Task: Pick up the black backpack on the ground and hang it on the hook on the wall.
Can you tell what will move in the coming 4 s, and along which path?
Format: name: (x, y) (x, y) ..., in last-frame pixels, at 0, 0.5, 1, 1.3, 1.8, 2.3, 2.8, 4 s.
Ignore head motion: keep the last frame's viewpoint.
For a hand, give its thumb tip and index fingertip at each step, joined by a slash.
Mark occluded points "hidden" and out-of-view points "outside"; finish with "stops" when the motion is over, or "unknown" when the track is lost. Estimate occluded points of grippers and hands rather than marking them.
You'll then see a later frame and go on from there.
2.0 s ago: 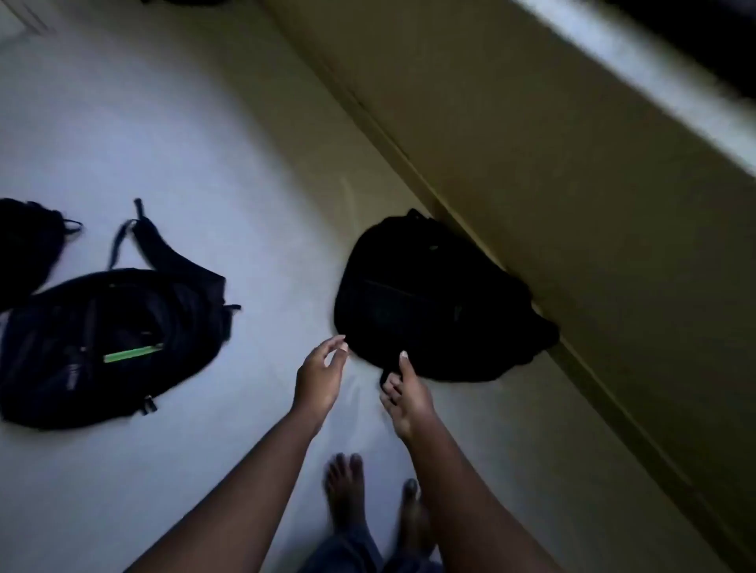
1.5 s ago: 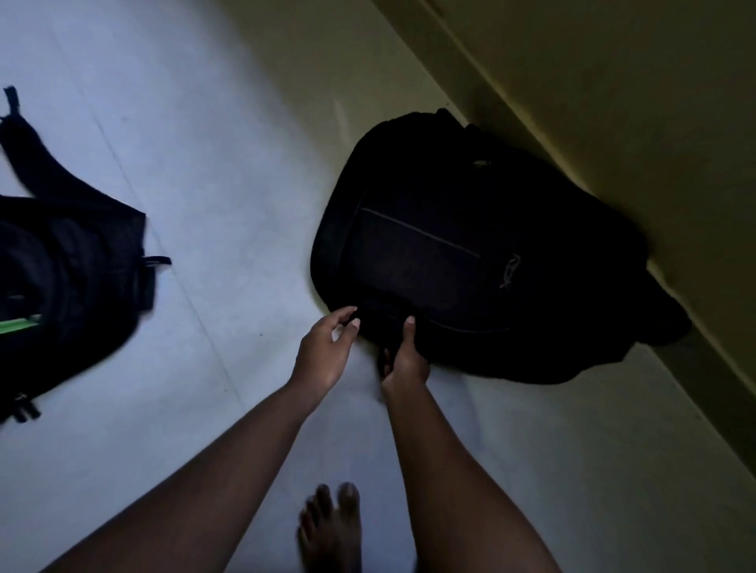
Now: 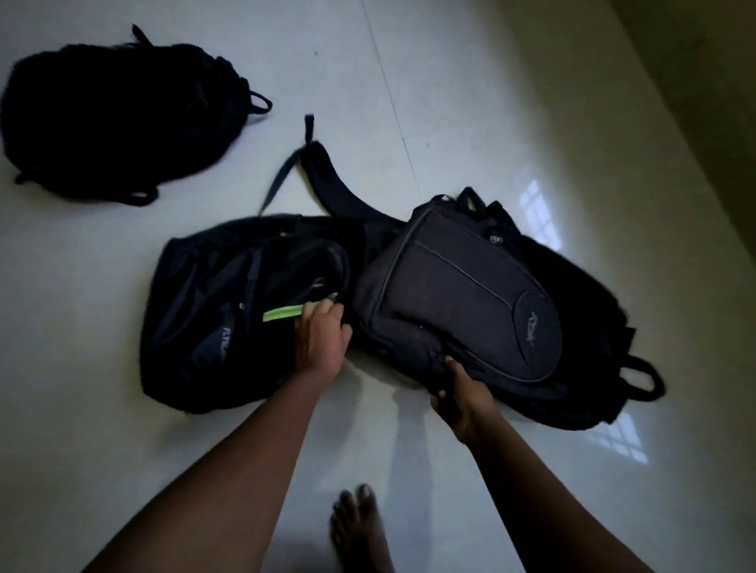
black Rbk backpack with grey front: (490, 313) outside hidden hidden outside outside outside outside
black backpack with green zipper: (254, 310) (311, 465) (326, 230) (346, 83) outside outside outside outside
left hand: (339, 324)/(337, 314) outside unknown
right hand: (442, 360)/(438, 372) outside/(171, 5) unknown

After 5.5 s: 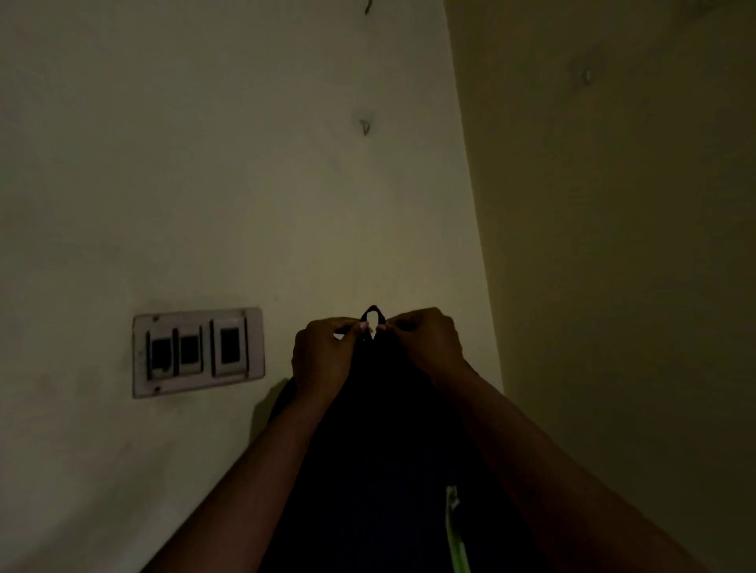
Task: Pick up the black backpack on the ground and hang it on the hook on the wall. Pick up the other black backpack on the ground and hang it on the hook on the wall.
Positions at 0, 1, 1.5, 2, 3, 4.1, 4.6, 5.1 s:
black backpack with green zipper: (384, 467) (373, 223) (378, 223) (375, 237) (323, 299) stops
left hand: (361, 311)/(359, 312) (360, 127)/(356, 132) (360, 124)/(346, 111) (372, 128)/(363, 147) outside unknown
right hand: (381, 316)/(382, 317) (372, 134)/(377, 138) (376, 136)/(383, 147) (392, 142)/(388, 144) outside unknown

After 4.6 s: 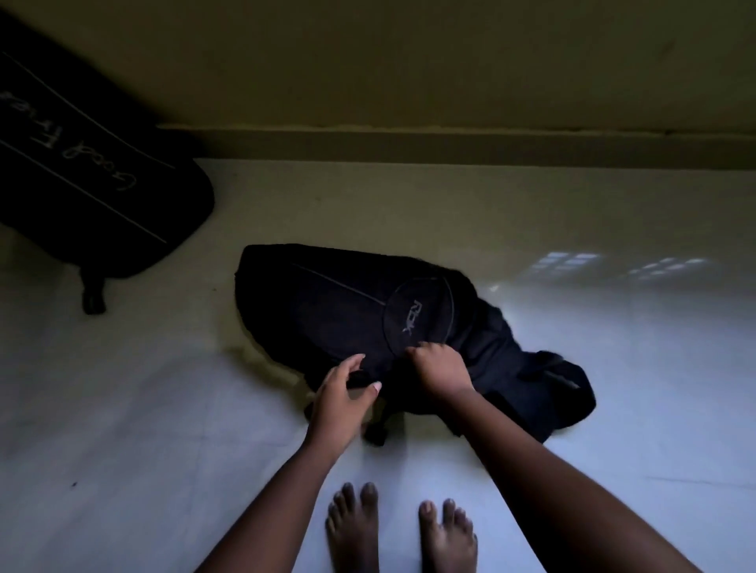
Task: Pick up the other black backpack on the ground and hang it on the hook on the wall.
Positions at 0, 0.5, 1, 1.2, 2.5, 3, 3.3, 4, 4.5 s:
black Rbk backpack with grey front: (408, 331) (304, 536) hidden hidden hidden hidden hidden hidden hidden
left hand: (380, 391)/(365, 358) (260, 456)/(285, 363) unknown
right hand: (407, 368)/(408, 363) (261, 484)/(273, 411) unknown

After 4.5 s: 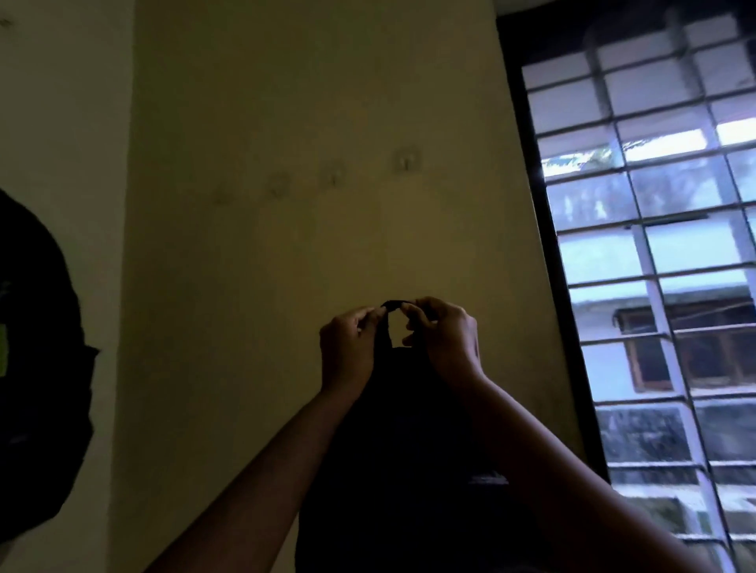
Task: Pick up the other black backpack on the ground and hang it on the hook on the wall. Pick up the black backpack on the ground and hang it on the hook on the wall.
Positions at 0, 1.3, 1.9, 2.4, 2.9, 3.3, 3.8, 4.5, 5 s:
black Rbk backpack with grey front: (402, 479) (416, 260) (417, 287) (425, 349) stops
left hand: (380, 303)/(375, 304) (394, 159)/(386, 164) (386, 190)/(381, 191) (346, 231)/(348, 232) (184, 520)/(211, 496) outside unknown
right hand: (406, 302)/(403, 307) (413, 158)/(416, 156) (410, 183)/(412, 182) (404, 198)/(402, 209) (354, 503)/(357, 497) outside outside outside outside

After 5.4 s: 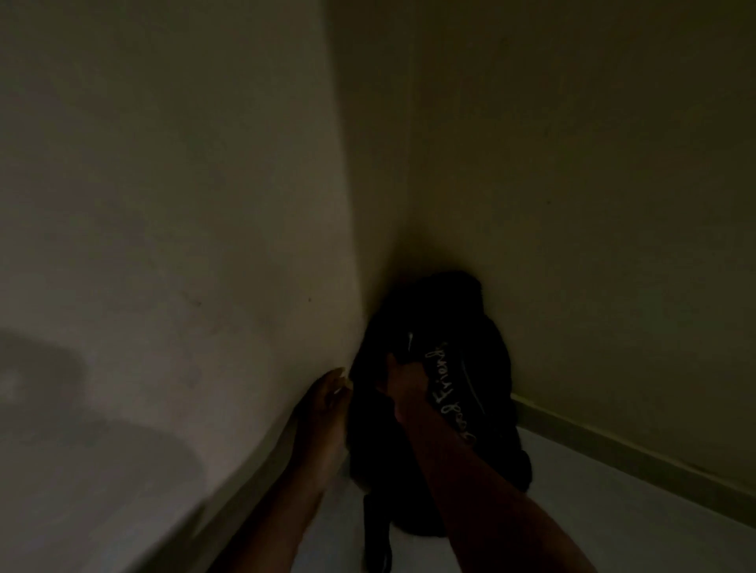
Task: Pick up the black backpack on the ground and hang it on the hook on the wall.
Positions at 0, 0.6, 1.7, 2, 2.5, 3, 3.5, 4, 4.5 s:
black Good Friends backpack: (434, 440) outside hidden hidden hidden hidden hidden hidden hidden

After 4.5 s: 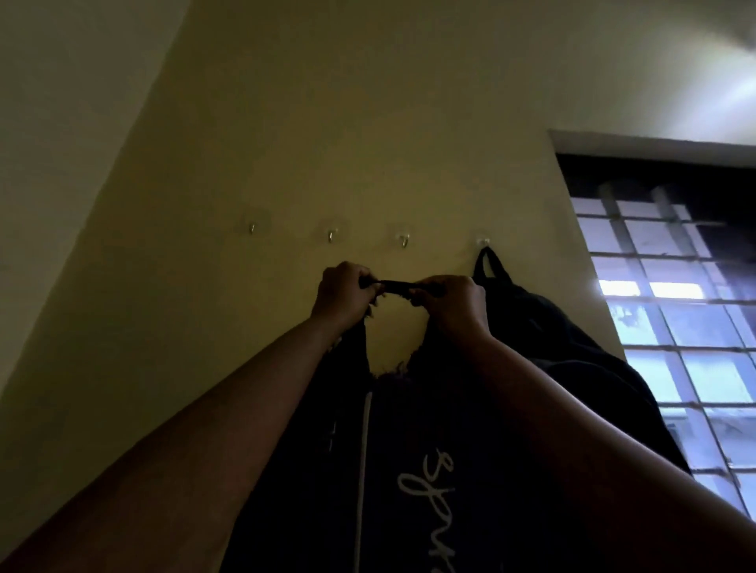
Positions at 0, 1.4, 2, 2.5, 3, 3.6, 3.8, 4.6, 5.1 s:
black Good Friends backpack: (408, 484) (423, 399) (427, 475) (427, 475) (427, 475) hidden hidden hidden hidden
left hand: (379, 281)/(378, 288) (397, 253)/(387, 246) (435, 273)/(416, 280) unknown
right hand: (416, 287)/(412, 287) (418, 250)/(413, 262) (493, 279)/(470, 302) unknown

